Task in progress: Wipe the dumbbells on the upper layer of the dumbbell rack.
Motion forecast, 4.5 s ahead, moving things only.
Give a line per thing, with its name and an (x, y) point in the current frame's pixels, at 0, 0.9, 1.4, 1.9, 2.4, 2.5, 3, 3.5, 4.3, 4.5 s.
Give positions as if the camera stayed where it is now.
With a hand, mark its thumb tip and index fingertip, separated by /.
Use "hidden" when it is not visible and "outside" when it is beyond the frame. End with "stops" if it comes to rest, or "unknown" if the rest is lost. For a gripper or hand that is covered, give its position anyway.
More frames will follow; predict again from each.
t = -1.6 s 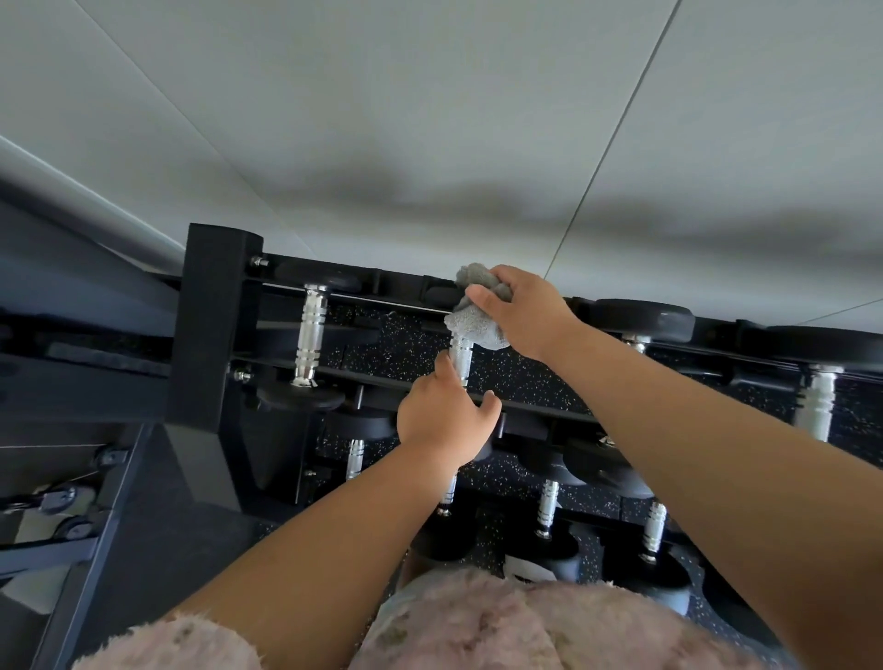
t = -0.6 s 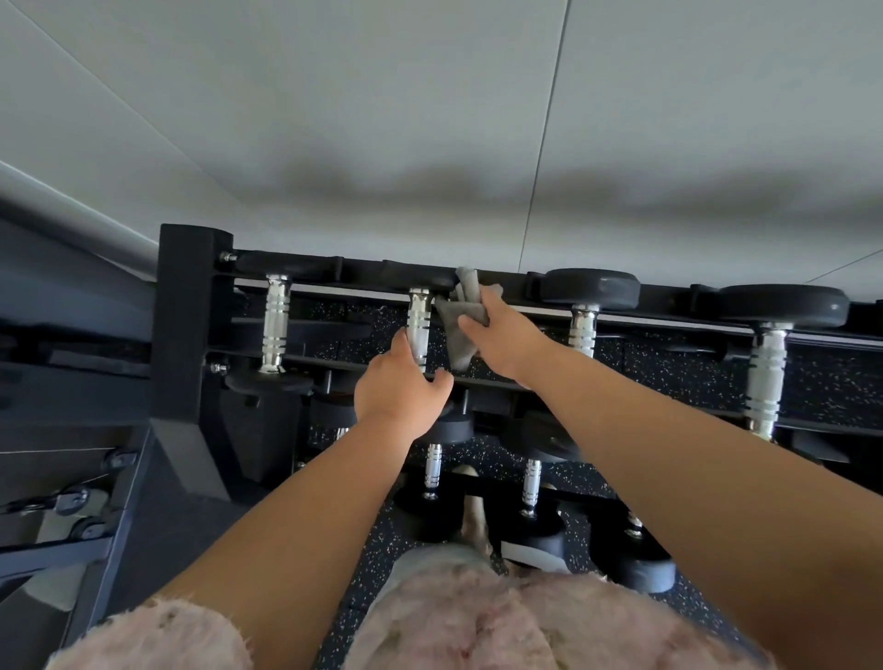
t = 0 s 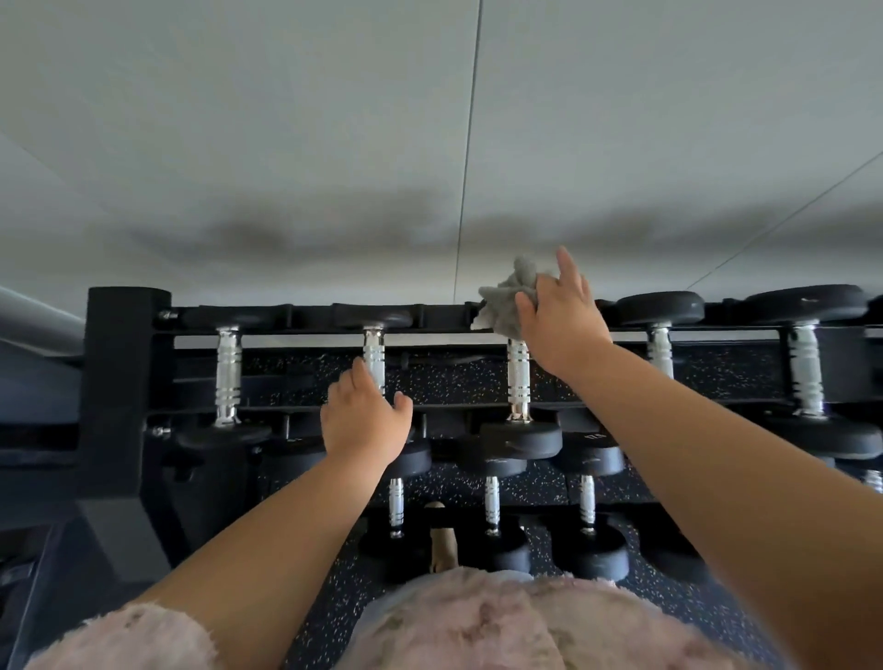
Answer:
gray cleaning cloth: (506, 301) (487, 305) (489, 301) (495, 297) (538, 289) (526, 299) (540, 300) (518, 341) (516, 363) (510, 395)
left hand: (398, 393)/(357, 365) (422, 397)/(401, 379) stops
right hand: (524, 294)/(535, 290) (488, 304)/(500, 301) (484, 297)/(486, 290) (484, 295)/(488, 292) (542, 274)/(539, 269) (530, 291)/(529, 272) (544, 304)/(549, 285) (519, 347)/(536, 355) (500, 364)/(516, 360) (502, 402)/(521, 387)

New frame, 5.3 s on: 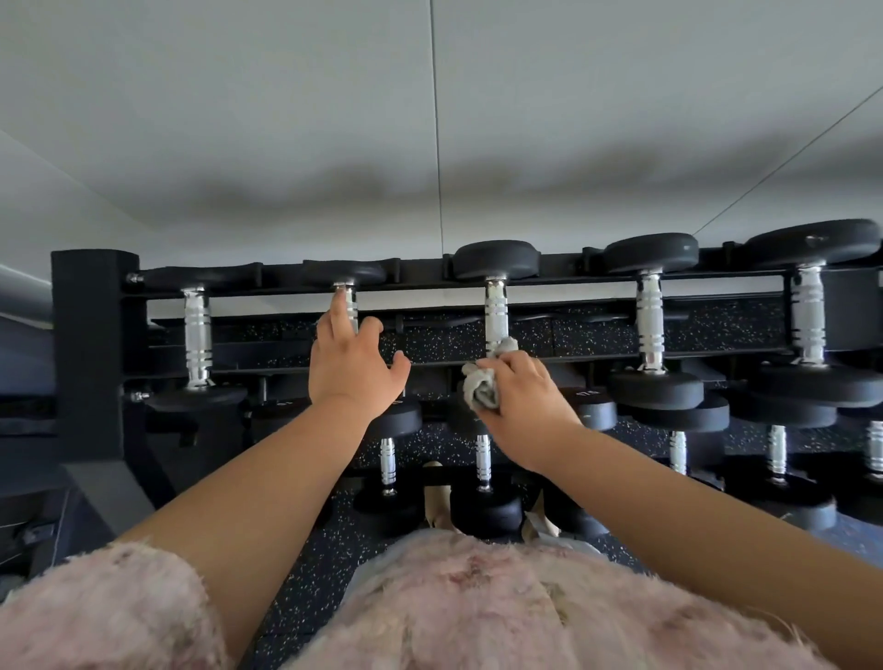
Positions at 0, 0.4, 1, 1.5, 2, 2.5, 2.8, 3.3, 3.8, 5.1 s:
gray cleaning cloth: (486, 378) (495, 383) (497, 387) (489, 378) (504, 383) (533, 385) (545, 398) (574, 398) (654, 370) (668, 344)
left hand: (399, 353)/(377, 334) (398, 355)/(378, 336) (401, 358)/(381, 337) (398, 358)/(379, 340) (398, 356)/(385, 338) (501, 377)/(512, 346) (507, 381)/(519, 354) (515, 383)/(515, 357) (551, 373)/(528, 354) (560, 360)/(525, 353)
right hand: (472, 401)/(480, 367) (495, 390)/(497, 360) (488, 390)/(497, 373) (485, 388)/(483, 374) (491, 391)/(506, 368) (513, 386)/(544, 371) (564, 376)/(555, 389) (589, 386)/(578, 392) (630, 389)/(662, 366) (698, 311)/(683, 313)

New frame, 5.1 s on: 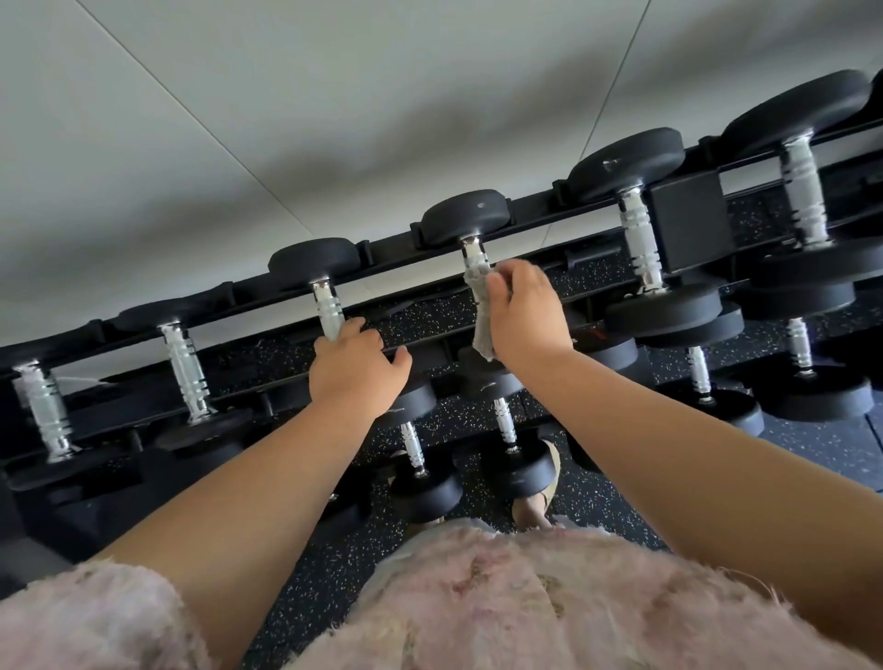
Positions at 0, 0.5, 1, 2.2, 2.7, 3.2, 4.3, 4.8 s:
gray cleaning cloth: (483, 309) (483, 311) (471, 305) (481, 307) (495, 281) (469, 205) (430, 254) (451, 200)
left hand: (401, 347)/(376, 345) (389, 347)/(367, 322) (391, 349)/(369, 329) (389, 346)/(365, 319) (382, 340)/(344, 309) (382, 343)/(356, 323) (381, 344)/(360, 332) (379, 345)/(360, 335)
right hand: (496, 270)/(495, 273) (474, 303)/(498, 299) (481, 335)/(489, 261) (482, 299)/(504, 320) (498, 277)/(503, 272) (490, 178)/(484, 193) (436, 268)/(425, 241) (473, 171)/(451, 144)

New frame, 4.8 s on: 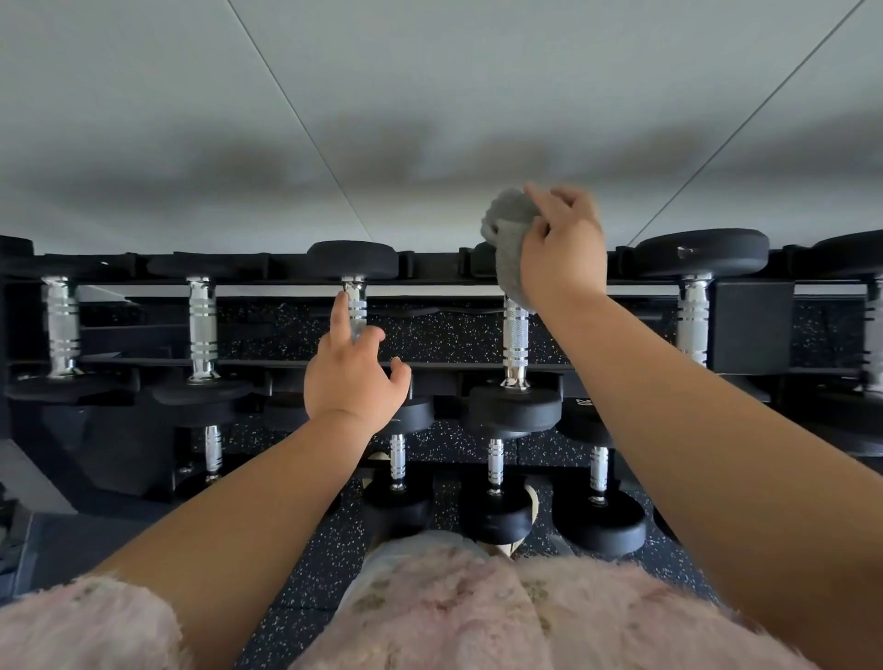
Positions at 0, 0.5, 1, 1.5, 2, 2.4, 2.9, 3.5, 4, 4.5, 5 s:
gray cleaning cloth: (509, 240) (524, 252) (531, 264) (537, 281) (503, 311) (509, 355) (567, 394) (736, 407) (737, 405) (709, 418) (675, 417)
left hand: (395, 361)/(379, 345) (395, 360)/(381, 347) (394, 361)/(381, 351) (393, 361)/(380, 353) (395, 362)/(379, 351) (398, 363)/(382, 354) (433, 372)/(432, 350) (584, 378)/(539, 348) (586, 349)/(536, 333) (558, 359)/(531, 344) (555, 359)/(532, 353)
right hand: (540, 219)/(526, 185) (539, 219)/(535, 254) (561, 223)/(540, 244) (574, 258)/(563, 268) (510, 276)/(523, 294) (497, 348)/(528, 349) (572, 378)/(579, 389) (764, 387)/(767, 384) (744, 398)/(745, 401) (715, 424)/(716, 392) (664, 455)/(653, 412)

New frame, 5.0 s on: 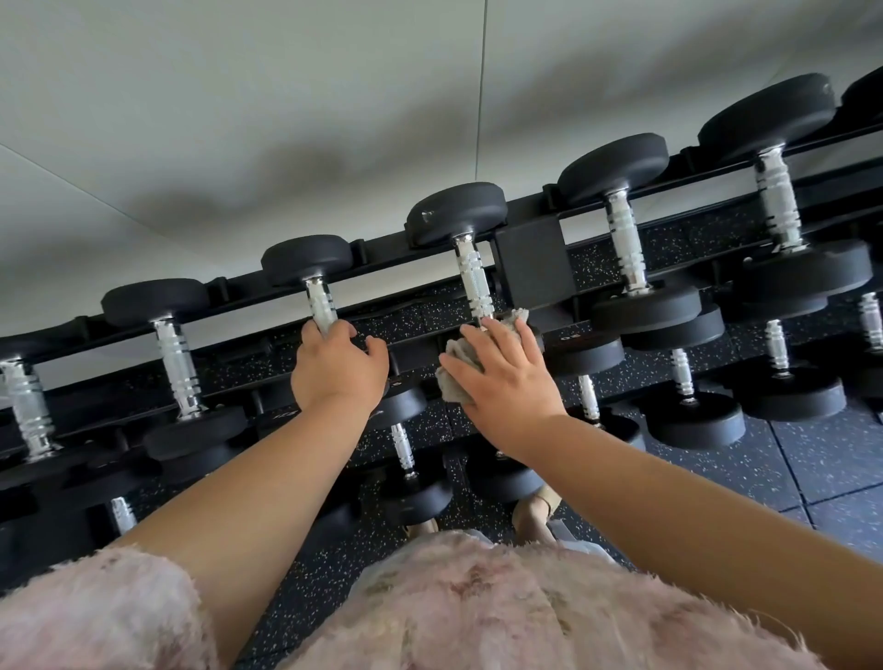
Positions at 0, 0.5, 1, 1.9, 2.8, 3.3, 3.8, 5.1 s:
gray cleaning cloth: (469, 359) (495, 352) (492, 339) (479, 306) (468, 265) (469, 266) (502, 189) (419, 222)
right hand: (467, 396)/(451, 360) (494, 347)/(492, 318) (496, 319)/(503, 319) (477, 310)/(506, 315) (468, 265)/(478, 266) (457, 272)/(471, 284) (498, 188)/(502, 185) (420, 221)/(417, 195)

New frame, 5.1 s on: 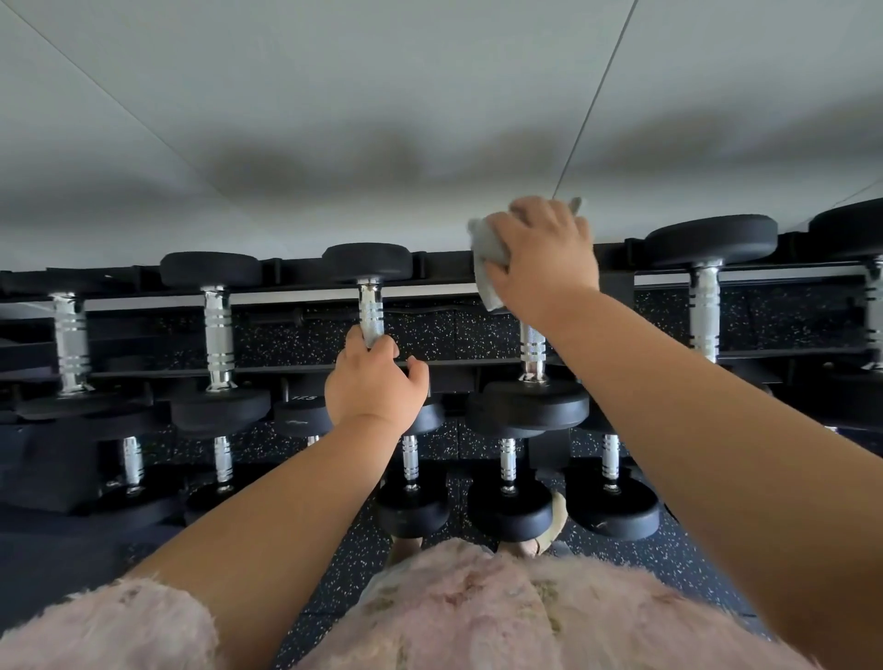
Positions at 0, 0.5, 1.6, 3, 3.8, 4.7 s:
gray cleaning cloth: (493, 256) (507, 251) (515, 255) (495, 246) (542, 234) (531, 318)
right hand: (494, 255)/(497, 227) (515, 238)/(528, 220) (528, 239)/(535, 221) (475, 252)/(502, 248) (530, 240)/(556, 239) (522, 321)/(545, 301)

